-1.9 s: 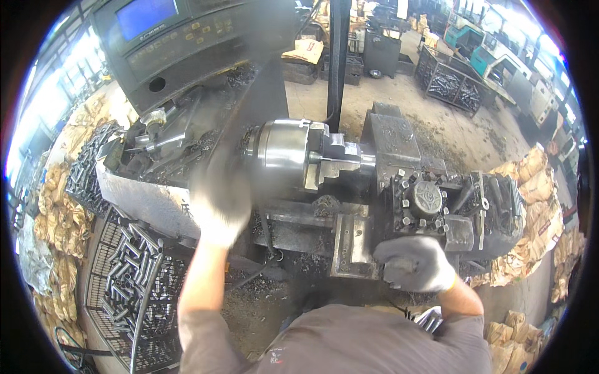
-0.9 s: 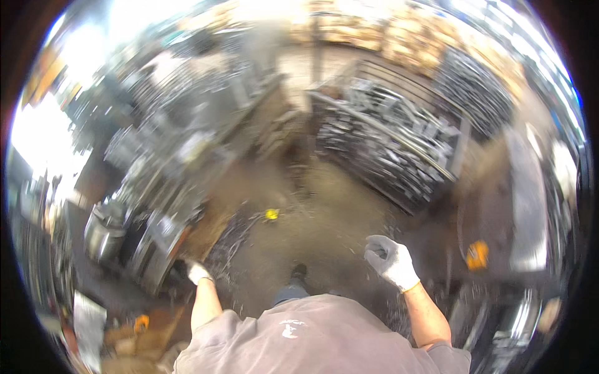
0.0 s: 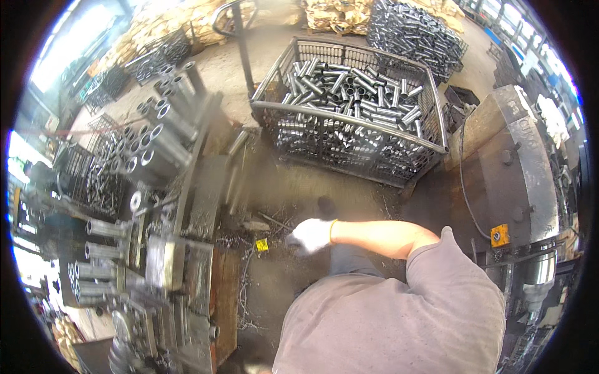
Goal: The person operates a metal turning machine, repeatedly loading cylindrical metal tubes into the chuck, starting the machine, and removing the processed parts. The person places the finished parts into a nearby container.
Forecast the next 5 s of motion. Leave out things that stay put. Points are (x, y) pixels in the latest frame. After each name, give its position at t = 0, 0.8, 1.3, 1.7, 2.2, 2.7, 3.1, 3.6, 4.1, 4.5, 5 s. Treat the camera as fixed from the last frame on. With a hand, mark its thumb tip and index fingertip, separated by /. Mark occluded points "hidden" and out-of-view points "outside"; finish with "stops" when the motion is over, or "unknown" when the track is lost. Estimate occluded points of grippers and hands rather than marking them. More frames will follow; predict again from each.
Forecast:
flared steel tube: hidden (361, 83) (359, 81) (359, 76) (263, 183) outside (163, 354) (155, 353) stops
flared steel tube: hidden (362, 90) (360, 88) (356, 83) (277, 187) (168, 326) (164, 329) stops
left hand: (246, 339)/(251, 339) (310, 118)/(309, 115) (308, 126)/(310, 122) (313, 124)/(309, 113) (275, 208)/(254, 203) (180, 369)/outside (168, 345)/(157, 351) (178, 361)/(155, 364) (124, 361)/(113, 363) (128, 365)/(116, 366) (126, 361)/(113, 361)
right hand: (299, 255)/(293, 246) (370, 96)/(375, 97) (368, 82)/(368, 85) (365, 78)/(369, 81) (272, 163)/(264, 155) (175, 323)/(156, 335) (131, 337)/(128, 338) (122, 321)/(122, 319) (113, 316)/(104, 310) (106, 316)/(104, 312) (139, 318)/(136, 309)

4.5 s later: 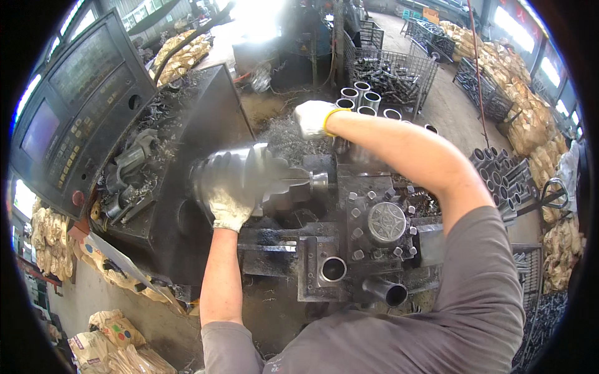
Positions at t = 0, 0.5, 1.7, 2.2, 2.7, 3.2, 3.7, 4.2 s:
flared steel tube: (331, 271) (331, 271) (331, 271) (337, 258) (266, 282) (277, 233) (332, 179) (335, 179)
flared steel tube: (319, 180) (319, 175) (323, 313) (457, 228) (455, 242) stops
steel half sleeve: hidden hidden (292, 302) (274, 291) (254, 277) (265, 227) hidden hidden
steel half sleeve: hidden hidden (321, 281) (321, 281) (319, 273) (279, 216) (332, 177) (333, 177)
left hand: (248, 180)/(237, 156) (255, 177)/(245, 152) (272, 283)/(295, 281) (345, 257)/(329, 232) (232, 256)/(266, 254) (248, 237)/(289, 218) (260, 273)/(261, 268) (183, 301)/(196, 303)
right hand: (306, 137)/(305, 129) (327, 197)/(330, 186) (326, 324)/(320, 305) (442, 229)/(452, 218) (323, 282)/(326, 275) (282, 275)/(298, 235) (351, 194)/(346, 180) (353, 194)/(361, 189)

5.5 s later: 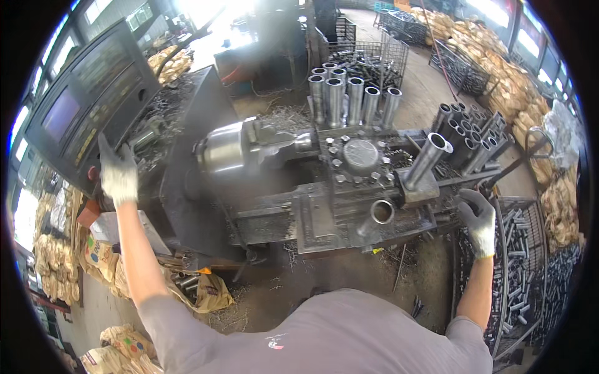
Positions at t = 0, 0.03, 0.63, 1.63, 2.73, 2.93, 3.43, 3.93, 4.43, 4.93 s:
flared steel tube: (424, 161) (424, 161) (421, 139) outside hidden hidden hidden hidden hidden hidden
left hand: (122, 148)/(105, 137) (131, 155)/(115, 143) (301, 340)/(297, 336) outside unknown
right hand: (461, 204)/(461, 191) (462, 206)/(462, 192) (408, 145)/(411, 134) outside unknown

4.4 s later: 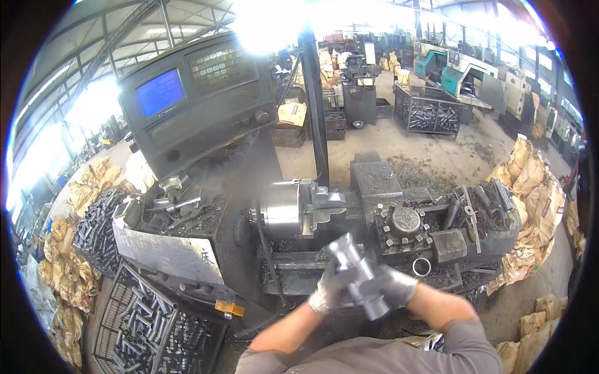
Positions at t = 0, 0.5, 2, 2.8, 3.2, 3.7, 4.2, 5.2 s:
flared steel tube: (358, 276) (362, 288) hidden hidden hidden hidden hidden hidden
flared steel tube: (420, 268) (420, 268) (310, 290) (346, 204) (345, 205) (344, 201) (344, 201) hidden
steel half sleeve: (354, 284) (341, 291) (298, 291) hidden hidden hidden hidden hidden
steel half sleeve: (363, 271) hidden (348, 267) (345, 203) hidden hidden hidden hidden
left hand: (349, 264)/(354, 246) (341, 280)/(348, 281) (287, 266)/(309, 267) (268, 327)/(271, 325) (215, 331)/(228, 330) (219, 321)/(222, 321) (242, 165)/(227, 141) outside
right hand: (361, 286)/(354, 274) (363, 315)/(366, 306) (346, 273)/(349, 267) (364, 213)/(360, 204) (354, 217)/(356, 210) (358, 201)/(355, 183) (375, 302)/(365, 285) outside

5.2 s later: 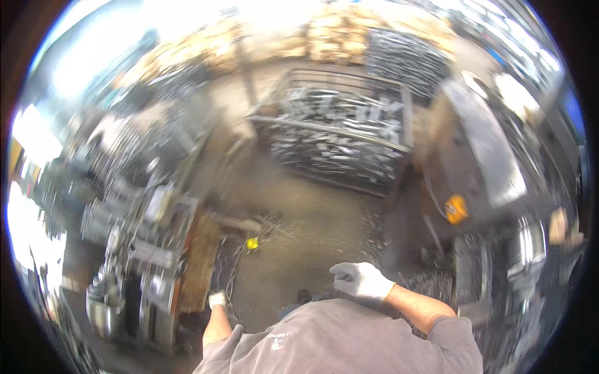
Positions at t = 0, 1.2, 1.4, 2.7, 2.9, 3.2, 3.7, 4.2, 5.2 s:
flared steel tube: hidden (107, 266) (107, 266) (107, 266) (107, 266) (107, 266) (114, 272) (70, 246) (170, 265)
steel half sleeve: hidden hidden hidden hidden hidden hidden hidden (80, 239) (176, 317)
steel half sleeve: hidden hidden hidden hidden hidden hidden hidden (80, 231) (163, 299)
left hand: (226, 299)/(223, 297) outside/(216, 373) (232, 353)/(230, 347) (200, 348)/(203, 346) (185, 350)/(187, 352) (102, 305)/(87, 307) (103, 304)/(87, 305) (104, 298)/(89, 303) (160, 309)/(166, 306)
right hand: (337, 285)/(334, 274) (130, 229)/(126, 232) (108, 253)/(107, 254) (127, 239)/(127, 239) (100, 227)/(100, 226) (102, 260)/(100, 256) (126, 262)/(127, 263) (88, 237)/(74, 227) (185, 272)/(172, 266)

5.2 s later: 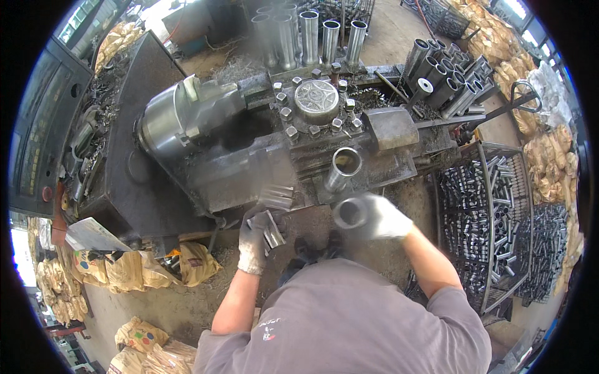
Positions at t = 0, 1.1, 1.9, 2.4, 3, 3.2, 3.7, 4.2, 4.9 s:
flared steel tube: (350, 215) (346, 173) (346, 173) (346, 173) (346, 173) (346, 173) (346, 173) (346, 173) outside
flared steel tube: (343, 169) (231, 218) (262, 85) (261, 91) (253, 91) (253, 91) (253, 91) (253, 91) hidden
steel half sleeve: (270, 230) (227, 222) hidden hidden hidden hidden hidden hidden hidden
steel half sleeve: (277, 197) (262, 187) (268, 81) (257, 92) hidden hidden hidden hidden hidden
left hand: (264, 208)/(268, 201) (197, 207)/(226, 192) (228, 191)/(232, 186) (175, 269)/(184, 263) (171, 262)/(176, 260) (149, 258)/(141, 261) (67, 160)/(50, 156) (286, 275)/(282, 273) (322, 371)/(320, 369)
right hand: (346, 229)/(338, 202) (265, 194)/(272, 185) (291, 82)/(283, 73) (277, 108)/(281, 96) (259, 80)/(257, 55) (320, 60)/(316, 38) (413, 158)/(411, 134) (387, 183)/(382, 148) (297, 371)/(279, 373)

